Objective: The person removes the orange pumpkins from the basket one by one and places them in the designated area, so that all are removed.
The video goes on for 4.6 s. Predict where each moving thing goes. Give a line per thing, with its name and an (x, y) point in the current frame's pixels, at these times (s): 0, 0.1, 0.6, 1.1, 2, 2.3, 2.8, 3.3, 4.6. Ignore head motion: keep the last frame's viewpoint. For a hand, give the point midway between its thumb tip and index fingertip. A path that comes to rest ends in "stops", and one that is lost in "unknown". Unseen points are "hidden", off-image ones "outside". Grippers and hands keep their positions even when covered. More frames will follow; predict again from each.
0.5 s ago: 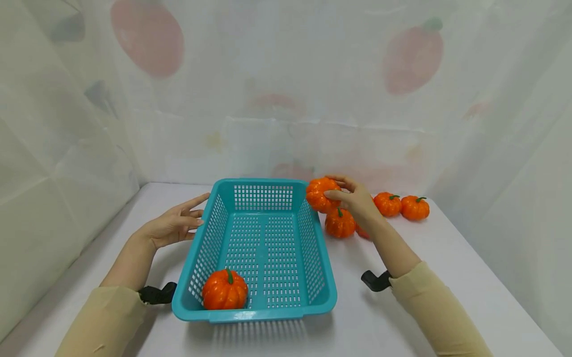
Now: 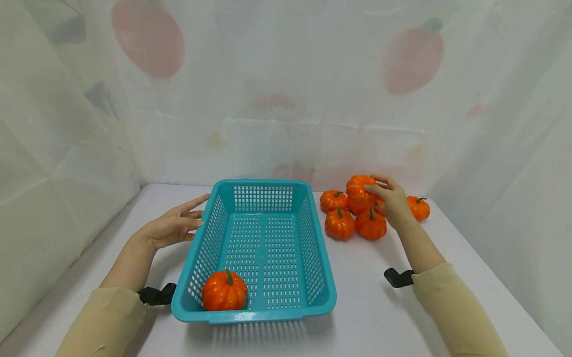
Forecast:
small orange pumpkin: (362, 191) (368, 193) (387, 202) (399, 210) (401, 224) stops
right hand: (361, 180) (368, 181) (387, 190) (397, 199) (401, 214) (401, 217) (399, 216) (405, 203) (344, 190)

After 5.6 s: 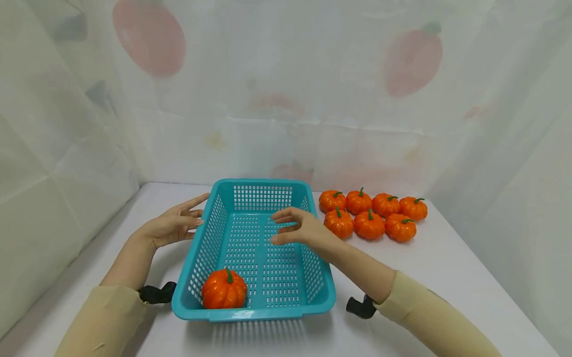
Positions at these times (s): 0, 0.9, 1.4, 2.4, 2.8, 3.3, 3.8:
small orange pumpkin: (224, 292) (224, 292) (224, 291) (225, 288) (230, 278) (236, 252) (261, 218)
right hand: (265, 229) (222, 274) (221, 289) (220, 291) (222, 279) (228, 249) (254, 217)

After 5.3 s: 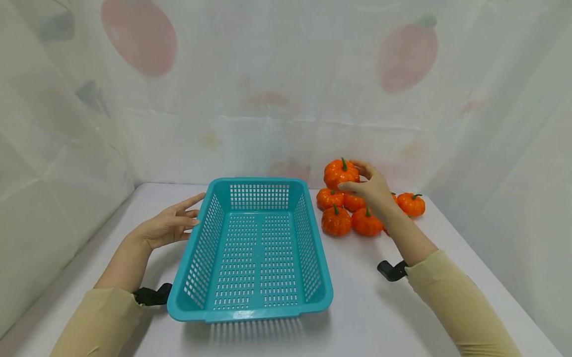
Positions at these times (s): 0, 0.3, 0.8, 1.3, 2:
small orange pumpkin: hidden (363, 176) (407, 177) (429, 193) hidden

